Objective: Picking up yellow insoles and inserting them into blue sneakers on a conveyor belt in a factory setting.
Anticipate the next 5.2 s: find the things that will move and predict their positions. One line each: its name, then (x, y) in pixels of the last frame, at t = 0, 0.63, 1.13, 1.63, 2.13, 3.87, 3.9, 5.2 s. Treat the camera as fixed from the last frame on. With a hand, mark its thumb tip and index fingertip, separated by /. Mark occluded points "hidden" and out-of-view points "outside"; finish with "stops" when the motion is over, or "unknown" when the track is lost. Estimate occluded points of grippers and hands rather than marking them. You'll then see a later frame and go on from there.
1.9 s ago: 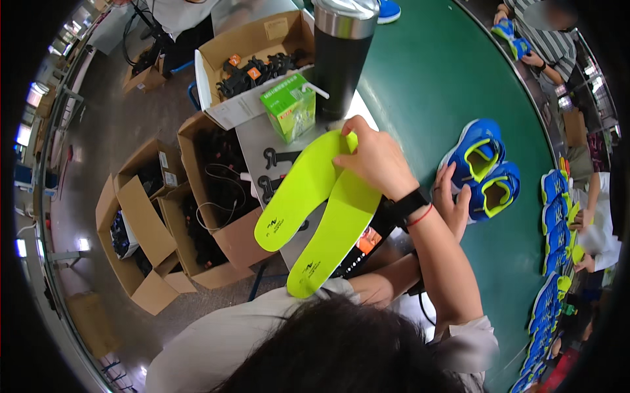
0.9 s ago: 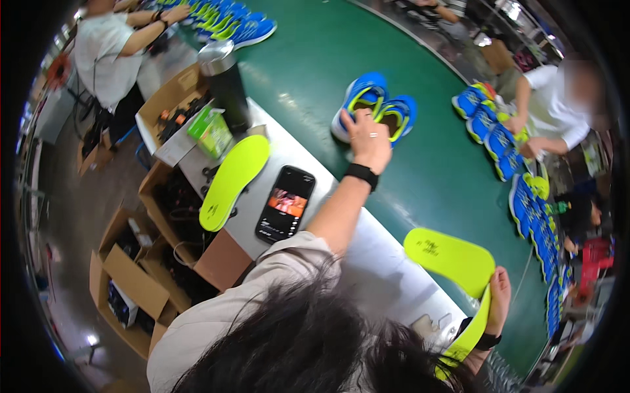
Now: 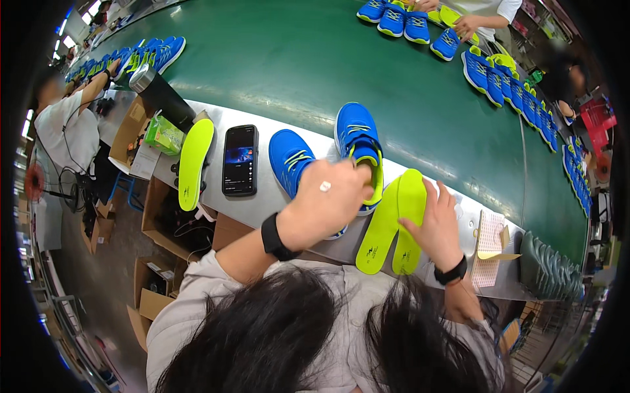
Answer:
yellow insole: (411, 218) (432, 215) (420, 236) (416, 224) (425, 221) (408, 222) (408, 222) hidden
blue sneaker: (359, 152) (378, 195) (377, 193) (372, 189) (362, 185) (358, 183) (358, 183) (375, 183)
left hand: (366, 194)/(361, 181) (384, 181)/(380, 171) (397, 198)/(386, 188) (403, 198)/(388, 189) (409, 198)/(397, 191) (408, 200)/(397, 194) (407, 200)/(397, 194) (404, 200)/(385, 192)
right hand: (406, 221)/(425, 179) (429, 224)/(446, 200) (423, 259)/(437, 230) (420, 247)/(427, 230) (430, 244)/(435, 221) (411, 217)/(411, 212) (411, 216)/(410, 211) (411, 231)/(410, 229)

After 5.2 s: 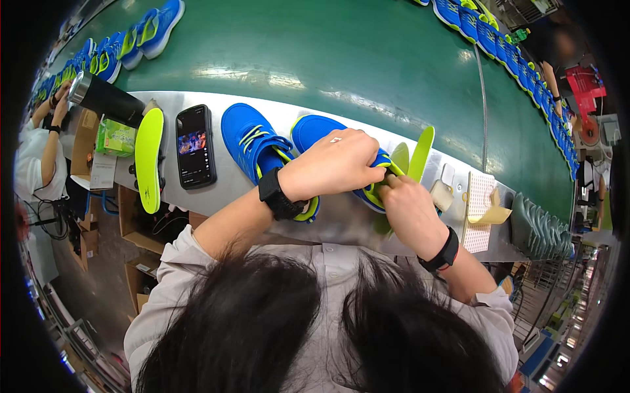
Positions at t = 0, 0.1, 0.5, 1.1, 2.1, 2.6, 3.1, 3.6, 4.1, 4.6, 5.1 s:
yellow insole: (417, 165) (417, 165) (417, 165) (417, 165) (417, 165) (356, 68) (361, 124) (317, 190) (336, 205) (334, 207) (328, 201)
blue sneaker: (262, 155) (262, 155) (262, 155) (262, 155) (255, 149) (272, 154) (266, 150) (263, 149) (272, 167) stops
left hand: (380, 171)/(356, 164) (381, 171)/(357, 164) (377, 174)/(358, 166) (366, 179)/(351, 169) (315, 182)/(311, 159) (285, 179)/(273, 161) (285, 170)/(285, 153) (288, 165)/(292, 142) (307, 174)/(307, 164) (301, 174)/(302, 166) (303, 173)/(301, 168)
right hand: (391, 201)/(390, 198) (391, 208)/(388, 199) (411, 199)/(403, 185) (397, 197)/(401, 198) (405, 199)/(411, 188) (344, 65)/(353, 63) (392, 128)/(374, 100) (325, 224)/(338, 179) (343, 231)/(346, 205) (353, 233)/(351, 209) (339, 218)/(343, 201)

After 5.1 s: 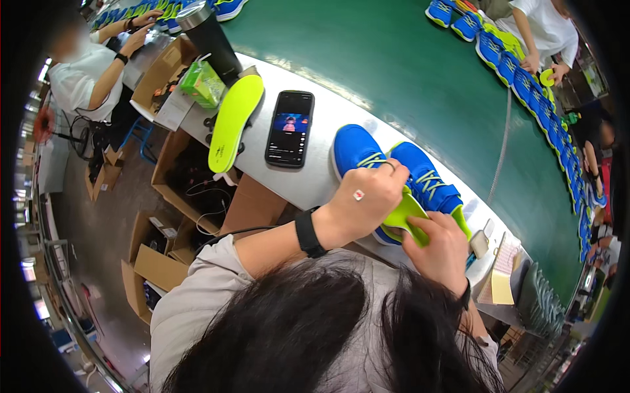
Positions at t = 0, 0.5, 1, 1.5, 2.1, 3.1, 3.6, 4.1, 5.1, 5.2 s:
yellow insole: (408, 216) (411, 223) (415, 229) (400, 234) (406, 226) hidden hidden (394, 223) stops
right hand: (409, 233)/(416, 220) (397, 223)/(408, 214) (410, 251)/(426, 224) (386, 247)/(405, 215) (403, 237)/(412, 229) (393, 226)/(398, 223) (391, 225)/(396, 227) (424, 222)/(426, 220) (380, 220)/(384, 219) (380, 220)/(385, 219)

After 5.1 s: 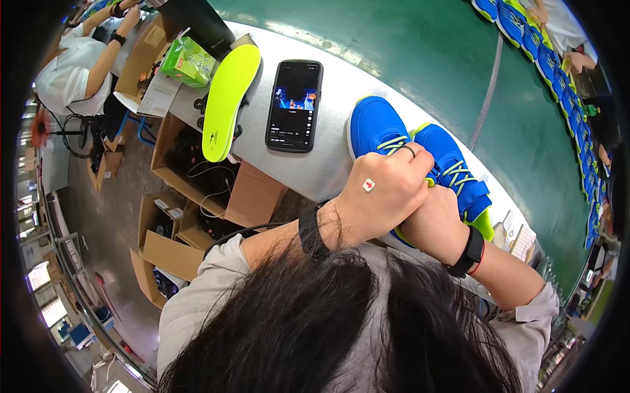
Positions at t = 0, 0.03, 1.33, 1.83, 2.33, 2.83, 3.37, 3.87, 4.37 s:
blue sneaker: (386, 149) (385, 149) (390, 147) (389, 156) (395, 156) (373, 14) outside stops
blue sneaker: (456, 179) (456, 179) (456, 179) (456, 179) (447, 172) (427, 30) outside stops
left hand: (418, 180)/(420, 168) (418, 180)/(420, 168) (421, 178)/(424, 167) (418, 183)/(428, 175) (422, 185)/(428, 175) (380, 118)/(376, 115) (436, 54)/(433, 51) (456, 54)/(458, 60) (433, 39)/(432, 44)
right hand: (399, 211)/(404, 210) (399, 211)/(404, 211) (417, 219)/(416, 217) (445, 254)/(461, 224) (408, 252)/(416, 219) (386, 11)/outside outside outside outside

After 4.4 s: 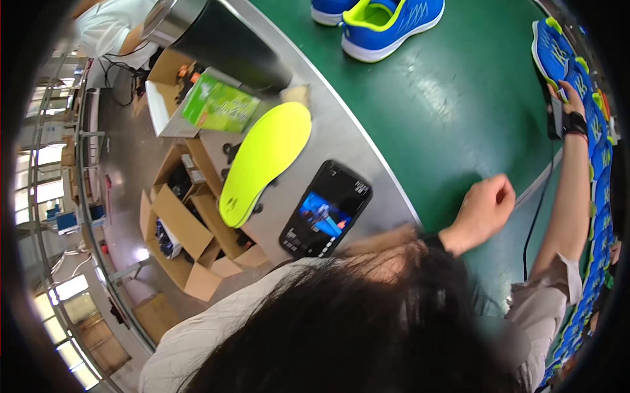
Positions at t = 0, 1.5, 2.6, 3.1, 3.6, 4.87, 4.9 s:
blue sneaker: (551, 54) (528, 169) (508, 158) (502, 148) outside stops
blue sneaker: (574, 84) (545, 231) (536, 214) (534, 203) (442, 55) stops
blue sneaker: (586, 137) (586, 137) (586, 137) (586, 137) (586, 137) (518, 184) (519, 184)
left hand: (510, 194)/(505, 197) (511, 206)/(527, 195) (511, 190)/(515, 166) (477, 146)/(481, 138) (447, 140)/(443, 130) (516, 189)/(515, 172) (514, 188)/(513, 170)
right hand: (561, 75)/(553, 79) (537, 251)/(532, 229) (532, 256)/(536, 237) (478, 207)/(505, 191) (491, 67)/(494, 37) (522, 285)/(508, 280) (506, 295)/(486, 288)

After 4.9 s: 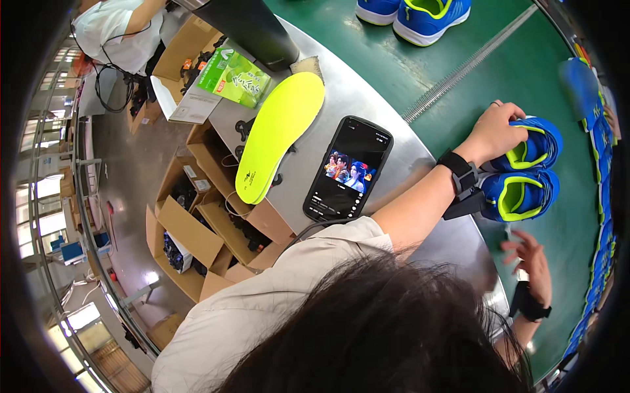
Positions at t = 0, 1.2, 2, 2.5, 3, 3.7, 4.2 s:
blue sneaker: (527, 145) (543, 119) (525, 104) (511, 105) (517, 96) (500, 79) (478, 180)
blue sneaker: (518, 196) (571, 176) (569, 151) (536, 151) (540, 139) (502, 288) (480, 281)
left hand: (522, 132)/(519, 119) (532, 140)/(535, 111) (533, 134)/(527, 91) (512, 108)/(504, 95) (520, 111)/(503, 87) (512, 131)/(520, 122) (430, 265)/(462, 266)
right hand: (537, 242)/(515, 242) (563, 209)/(554, 186) (573, 199)/(573, 177) (556, 188)/(555, 181) (508, 148)/(527, 133) (472, 354)/(496, 348) (486, 334)/(496, 327)

